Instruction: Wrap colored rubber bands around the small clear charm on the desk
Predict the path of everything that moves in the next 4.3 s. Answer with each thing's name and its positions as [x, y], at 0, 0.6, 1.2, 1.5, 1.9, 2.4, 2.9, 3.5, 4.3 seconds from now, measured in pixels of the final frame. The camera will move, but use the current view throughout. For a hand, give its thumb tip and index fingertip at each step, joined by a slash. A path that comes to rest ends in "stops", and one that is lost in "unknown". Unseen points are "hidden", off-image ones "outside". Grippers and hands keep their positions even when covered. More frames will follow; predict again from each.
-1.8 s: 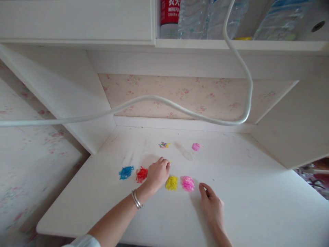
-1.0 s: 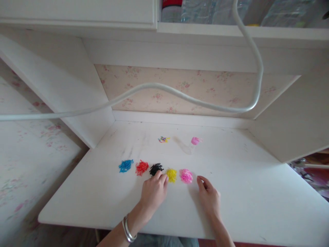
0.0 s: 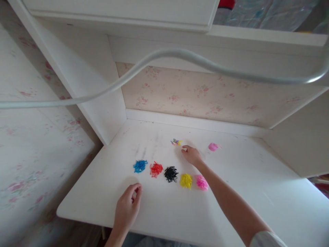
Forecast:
yellow rubber band: hidden [182, 145] [190, 174] [191, 176] hidden hidden hidden hidden hidden
black rubber band: hidden hidden hidden hidden hidden hidden [178, 143] [182, 157] hidden
left hand: [141, 190]/[141, 186] [141, 187]/[142, 186] [144, 189]/[144, 188] [144, 191]/[144, 189] [158, 179]/[159, 180] [175, 152]/[175, 153] [178, 146]/[177, 144] [183, 156]/[182, 158] [175, 181]/[176, 183]
right hand: [183, 150]/[183, 148] [184, 146]/[183, 147] [194, 173]/[190, 175] [193, 178]/[190, 181] [216, 188]/[213, 187] [214, 188]/[210, 187] stops

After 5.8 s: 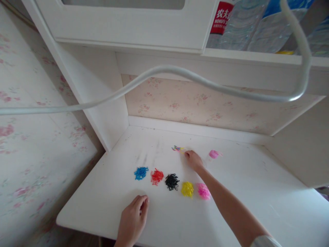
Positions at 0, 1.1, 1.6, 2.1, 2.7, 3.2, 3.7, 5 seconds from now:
pink rubber band: hidden hidden hidden hidden hidden [176, 149] [188, 155] [201, 202]
left hand: [147, 202]/[149, 201] [153, 196]/[154, 198] [175, 156]/[176, 157] [178, 147]/[177, 148] [178, 148]/[177, 149] [178, 147]/[177, 148] [188, 155]/[187, 157] [143, 198]/[143, 194]
right hand: [187, 154]/[185, 155] [215, 197]/[210, 195] [219, 202]/[214, 200] [218, 200]/[214, 200] [218, 200]/[213, 199] [218, 200]/[213, 199] [218, 200]/[213, 199] [209, 174]/[206, 174]

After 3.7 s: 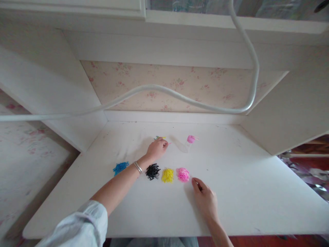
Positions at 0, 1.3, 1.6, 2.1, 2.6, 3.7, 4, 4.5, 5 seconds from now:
pink rubber band: [169, 144] [181, 185] stops
pink rubber band: hidden hidden hidden [162, 141] [169, 144] hidden hidden hidden hidden
left hand: [167, 144]/[167, 146] [119, 193]/[122, 190] [122, 195]/[125, 190] [123, 194]/[127, 190] [123, 196]/[128, 191] [163, 212]/[169, 209] [179, 197]/[182, 189] [175, 175]/[175, 178] [168, 142]/[167, 142]
right hand: [194, 181]/[191, 181] [186, 159]/[184, 159] [165, 147]/[164, 147] [162, 141]/[162, 143] [169, 144]/[170, 147] [194, 177]/[191, 175] [201, 182]/[198, 186] [200, 180]/[197, 184] [199, 177]/[196, 180]

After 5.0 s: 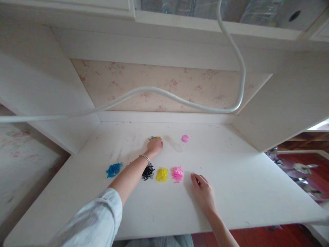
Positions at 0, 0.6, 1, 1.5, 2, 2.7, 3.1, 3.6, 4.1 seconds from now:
pink rubber band: [161, 140] [178, 165] [177, 169] hidden hidden hidden hidden hidden hidden
red rubber band: hidden hidden hidden hidden hidden hidden [152, 141] [135, 153] [127, 163]
left hand: [163, 142]/[161, 142] [177, 164]/[177, 165] [175, 168]/[177, 169] [120, 193]/[122, 190] [108, 201]/[112, 196] [109, 201]/[113, 197] stops
right hand: [193, 175]/[190, 178] [192, 176]/[190, 178] [192, 176]/[190, 178] [191, 178]/[189, 179] [158, 149]/[157, 149] [151, 140]/[152, 141] [152, 141]/[153, 142] [137, 152]/[138, 155] [131, 162]/[132, 164]

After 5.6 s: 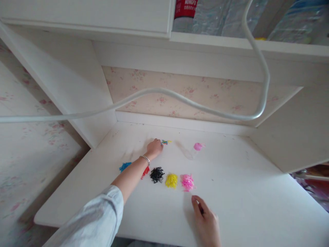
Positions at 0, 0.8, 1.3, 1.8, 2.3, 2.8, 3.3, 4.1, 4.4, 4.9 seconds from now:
blue rubber band: [162, 143] [128, 160] hidden hidden hidden hidden hidden hidden hidden hidden
blue rubber band: hidden hidden hidden hidden [167, 143] [128, 169] hidden hidden hidden hidden
left hand: [162, 144]/[161, 145] [125, 162]/[126, 163] [116, 176]/[117, 173] [112, 193]/[114, 189] [112, 193]/[114, 190] [112, 194]/[115, 191] [113, 195]/[116, 192] [127, 180]/[128, 178] [151, 159]/[152, 161] [162, 140]/[163, 139]
right hand: [194, 201]/[192, 200] [191, 202]/[190, 201] [188, 198]/[187, 198] [168, 146]/[167, 145] [169, 143]/[170, 145] [132, 170]/[130, 171] [139, 171]/[136, 172] [195, 204]/[194, 202] [192, 203]/[190, 202] [194, 200]/[190, 200]

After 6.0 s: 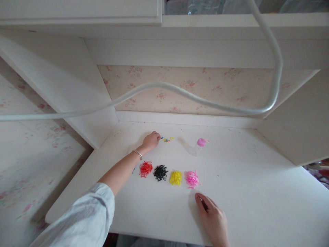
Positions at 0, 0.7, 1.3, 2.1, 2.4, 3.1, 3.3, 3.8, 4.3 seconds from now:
blue rubber band: [160, 139] [125, 166] hidden hidden hidden hidden hidden hidden hidden
blue rubber band: hidden [165, 141] [165, 141] [165, 141] [166, 141] [128, 164] [127, 166] hidden hidden
left hand: [160, 138]/[160, 140] [123, 169]/[126, 166] [111, 192]/[112, 189] [112, 191]/[114, 188] [112, 192]/[114, 188] [111, 193]/[114, 189] [111, 192]/[114, 189] [114, 190]/[117, 187] [157, 154]/[159, 155]
right hand: [198, 198]/[195, 197] [196, 201]/[195, 199] [172, 158]/[171, 159] [167, 141]/[167, 141] [168, 140]/[168, 141] [130, 164]/[132, 167] [128, 165]/[132, 168] [162, 183]/[162, 185] [200, 202]/[200, 214]

